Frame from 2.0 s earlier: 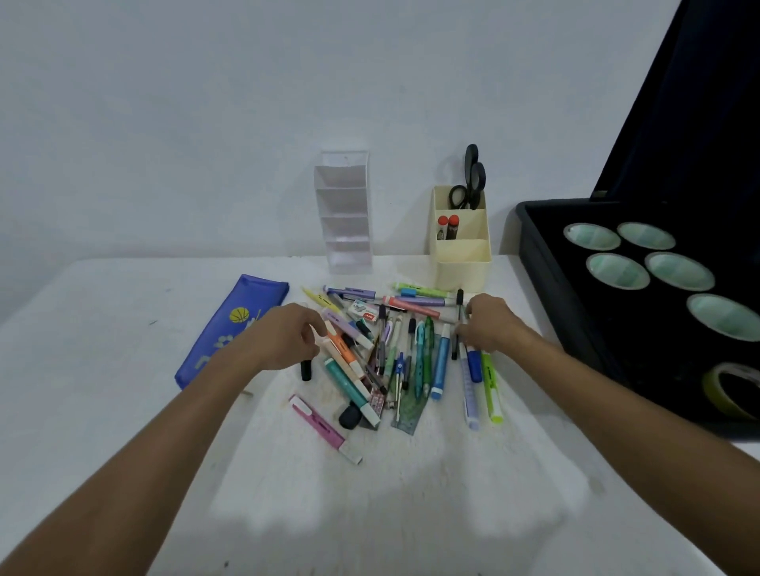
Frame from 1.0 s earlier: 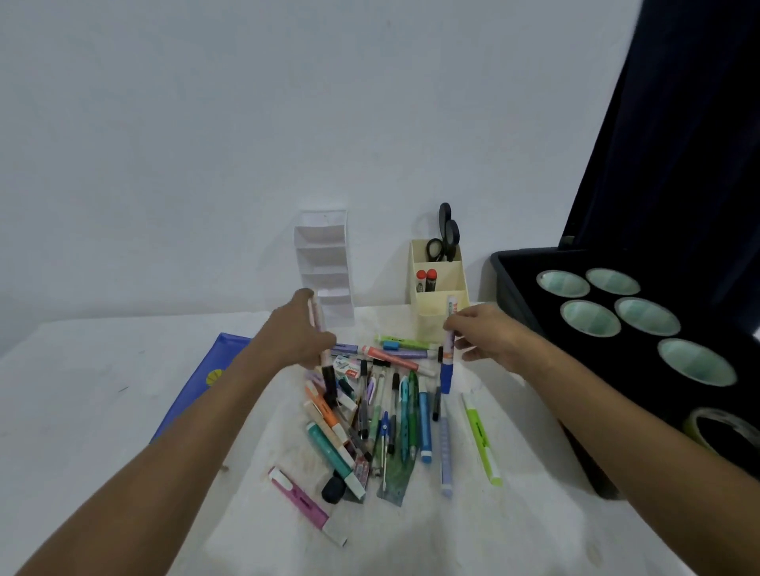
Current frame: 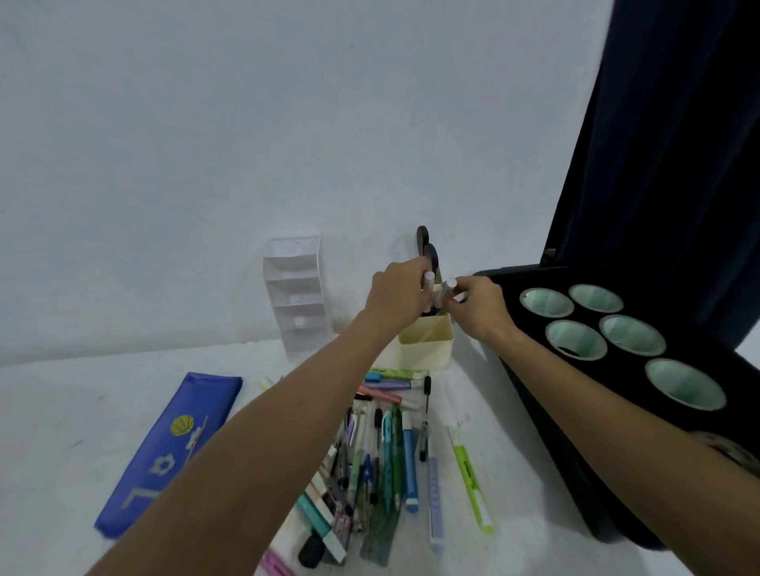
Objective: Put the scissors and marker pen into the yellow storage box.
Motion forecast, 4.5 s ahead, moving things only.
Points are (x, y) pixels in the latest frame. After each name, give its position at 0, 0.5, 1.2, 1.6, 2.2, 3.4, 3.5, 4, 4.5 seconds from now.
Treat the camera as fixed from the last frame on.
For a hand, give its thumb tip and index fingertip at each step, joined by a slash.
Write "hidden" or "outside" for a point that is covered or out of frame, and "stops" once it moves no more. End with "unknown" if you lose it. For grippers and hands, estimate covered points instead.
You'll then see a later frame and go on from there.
black-capped white marker: (430, 289) (422, 308) stops
blue-capped white marker: (446, 291) (431, 308) stops
black pen: hidden hidden hidden (325, 416) (339, 306) (397, 330) stops
black pen: (342, 425) (342, 425) (342, 425) (344, 420) (378, 336) (404, 340) stops
left hand: (429, 270)/(423, 282) (411, 309)/(412, 284) (305, 409)/(316, 395) (305, 420)/(320, 417) (337, 319)/(338, 308) (375, 330)/(388, 318) (355, 334)/(368, 325) (338, 383)/(340, 380) (334, 390)/(335, 390)
right hand: (444, 294)/(444, 303) (435, 322)/(437, 293) (353, 410)/(357, 408) (326, 411)/(352, 411) (372, 315)/(370, 306) (422, 346)/(417, 327) (429, 351)/(426, 339) (424, 396)/(431, 391) (425, 396)/(432, 396)

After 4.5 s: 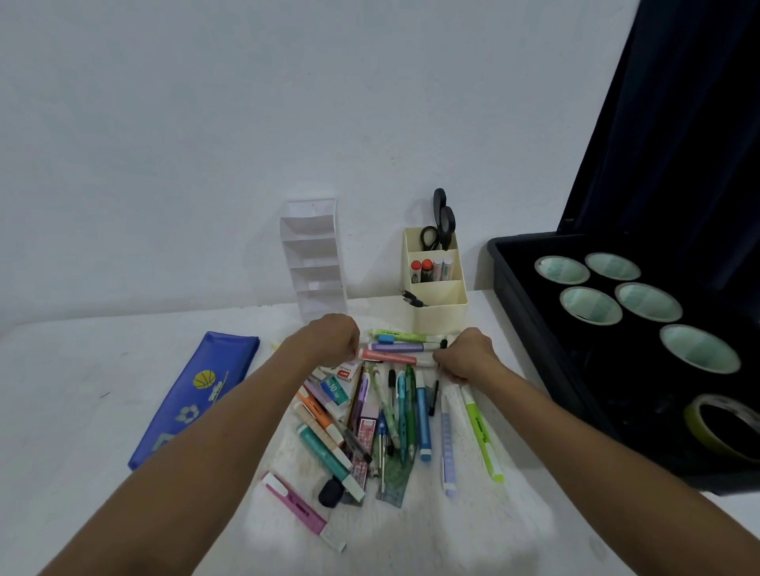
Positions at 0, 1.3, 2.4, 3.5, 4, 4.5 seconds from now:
black pen: (356, 354) (427, 272) (415, 298) hidden hidden hidden
clear pen with black cap: (437, 378) (450, 273) (426, 300) hidden hidden hidden
dark grey pen: (355, 442) (355, 442) (355, 442) (352, 437) (370, 348) (428, 270)
black-capped pen: (392, 397) (392, 397) (392, 397) (397, 388) (434, 346) (467, 264)
left hand: (349, 350)/(350, 351) (431, 277)/(437, 274) (363, 357)/(362, 352) (334, 430)/(350, 422) (361, 355)/(367, 351) (414, 268)/(404, 272)
right hand: (439, 357)/(446, 357) (457, 274)/(448, 272) (398, 369)/(402, 368) (391, 352)/(399, 358) (416, 316)/(406, 318) (465, 254)/(460, 247)

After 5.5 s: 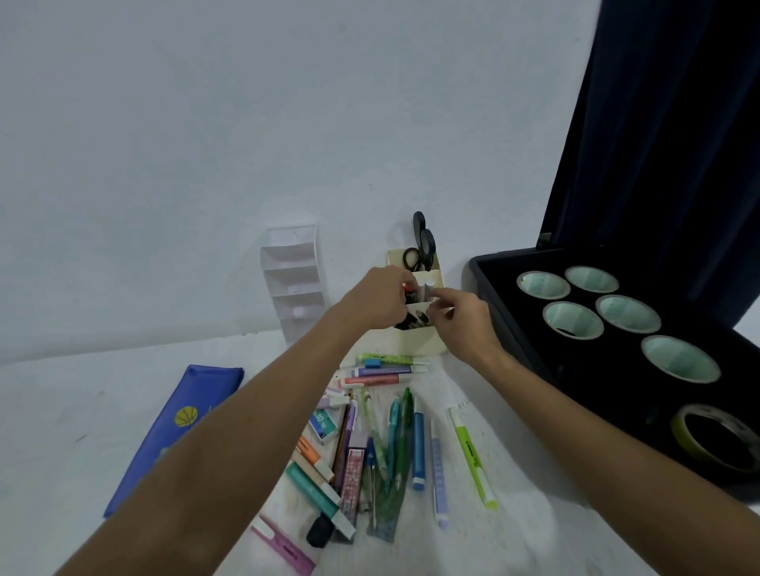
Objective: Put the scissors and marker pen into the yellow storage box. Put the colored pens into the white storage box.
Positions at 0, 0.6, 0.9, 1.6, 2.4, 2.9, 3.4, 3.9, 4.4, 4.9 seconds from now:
pale lilac highlighter: (332, 401) (332, 401) (307, 406) (253, 327) (257, 255) (257, 263) (265, 263) stops
purple highlighter: (319, 369) (319, 369) (317, 368) (309, 326) (289, 255) (273, 261) stops
pale yellow highlighter: (278, 390) (278, 390) (278, 390) (278, 390) (278, 390) (278, 390) (278, 390) (297, 396) (296, 392) (312, 360)
left hand: (398, 295)/(414, 285) (291, 375)/(309, 363) (294, 410)/(300, 393) (271, 322)/(265, 275) (252, 250)/(262, 247) (260, 263)/(264, 262) (257, 298)/(253, 294) (294, 397)/(304, 383) (294, 390)/(302, 381) (311, 359)/(316, 348)
right hand: (435, 304)/(427, 289) (346, 354)/(336, 346) (340, 360)/(333, 352) (331, 303)/(328, 312) (288, 254)/(302, 270) (289, 261)/(285, 273) (287, 292)/(280, 284) (389, 369)/(387, 363) (408, 367)/(399, 356) (409, 381)/(403, 368)

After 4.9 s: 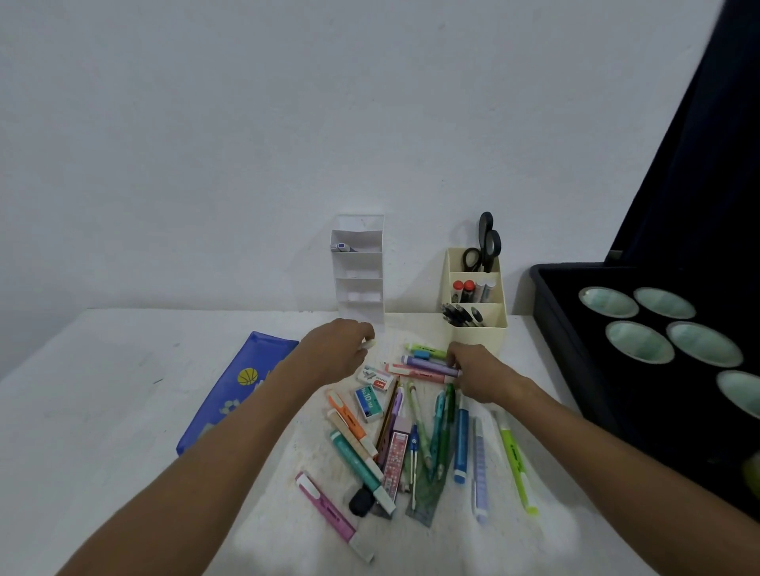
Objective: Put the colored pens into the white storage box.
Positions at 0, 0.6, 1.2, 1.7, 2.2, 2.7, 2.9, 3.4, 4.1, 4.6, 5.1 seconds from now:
pale yellow highlighter: (367, 343) (346, 248) (350, 235) (355, 245) stops
purple and white marker: (433, 366) (406, 257) (379, 242) (370, 245) stops
coral pink highlighter: (419, 373) (419, 373) (419, 373) (419, 373) (419, 373) (446, 380) (442, 376) (361, 317) (335, 260) (344, 271) (338, 274)
light green highlighter: (429, 352) (429, 352) (429, 352) (429, 352) (429, 352) (460, 356) (457, 357) (424, 353) (378, 273) (355, 272) (347, 275)
left hand: (367, 342)/(371, 333) (344, 226)/(348, 219) (350, 236)/(354, 229) (352, 256)/(362, 236) (393, 322)/(396, 313) (443, 378)/(443, 371) (432, 368)/(440, 363) (369, 300)/(377, 274) (332, 253)/(332, 255) (341, 269)/(340, 269) (328, 306)/(330, 285)
right hand: (457, 378)/(451, 365) (424, 255)/(418, 250) (378, 243)/(367, 239) (385, 252)/(359, 234) (440, 329)/(433, 321) (484, 363)/(481, 361) (470, 368)/(471, 362) (447, 347)/(449, 340) (399, 277)/(391, 267) (362, 272)/(357, 272) (360, 308)/(353, 292)

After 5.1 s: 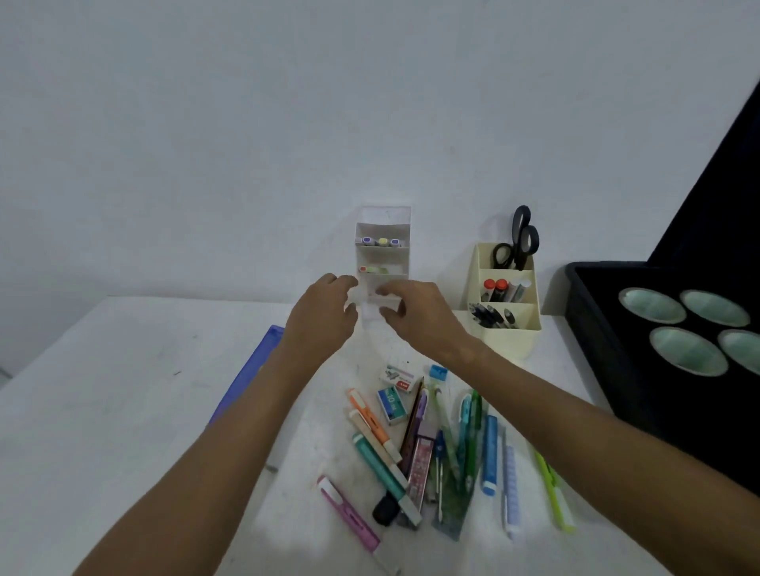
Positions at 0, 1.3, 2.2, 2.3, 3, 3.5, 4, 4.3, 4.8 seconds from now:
magenta highlighter: (355, 523) (366, 538) (377, 254) (380, 252) (377, 268) stops
teal and white marker: (386, 477) (381, 461) (413, 271) (409, 272) (398, 269) stops
pale peach highlighter: (376, 447) (376, 447) (376, 447) (376, 447) (376, 447) (376, 447) (387, 466) (366, 458) (342, 420)
left hand: (352, 302)/(354, 280) (376, 540)/(372, 511) (384, 244)/(366, 247) (386, 244)/(370, 247) (375, 268)/(371, 260) (372, 306)/(369, 290) (371, 447)/(386, 447) (351, 435)/(364, 435) (355, 435)/(333, 450)
right hand: (385, 306)/(378, 288) (395, 507)/(394, 479) (433, 272)/(425, 272) (425, 269)/(418, 272) (407, 259)/(399, 266) (401, 312)/(392, 313) (399, 459)/(385, 449) (379, 455)/(387, 440) (384, 429)/(392, 431)

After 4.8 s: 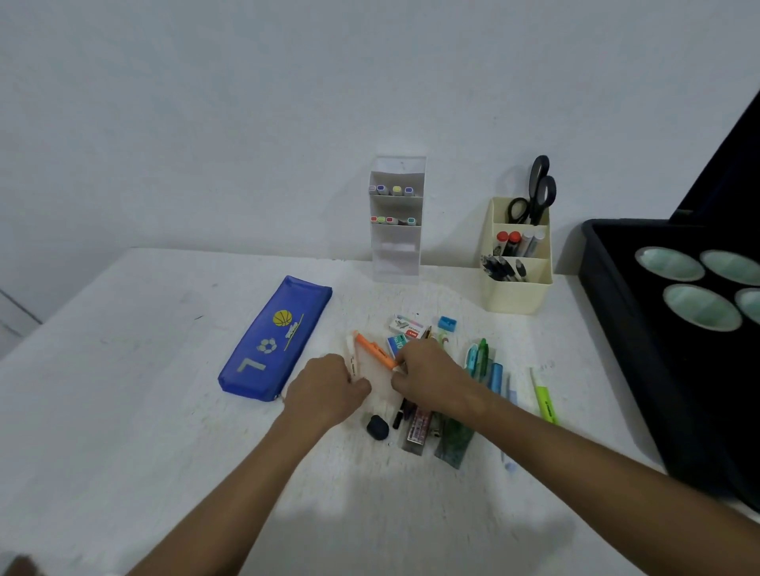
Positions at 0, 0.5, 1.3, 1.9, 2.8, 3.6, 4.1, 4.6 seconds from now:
pale peach highlighter: (353, 359) (358, 252) (379, 242) (377, 243) (383, 246) stops
orange highlighter: (378, 353) (403, 247) (396, 242) (389, 243) (395, 248) stops
lavender blue highlighter: (511, 416) (511, 416) (511, 416) (511, 416) (511, 416) (522, 427) (503, 415) (413, 231)
neon yellow-green highlighter: (544, 401) (544, 401) (544, 401) (544, 401) (544, 401) (565, 432) (570, 401) (460, 242)
left hand: (365, 377)/(344, 389) (345, 252)/(338, 271) (382, 238)/(376, 232) (374, 245)/(373, 234) (430, 353)/(431, 346) (526, 383)/(501, 370) (535, 373)/(524, 369) (411, 215)/(406, 222)
right hand: (392, 372)/(400, 375) (420, 262)/(416, 273) (393, 241)/(399, 234) (393, 248)/(388, 239) (502, 369)/(497, 365) (538, 391)/(550, 387) (553, 353)/(549, 346) (468, 226)/(463, 214)

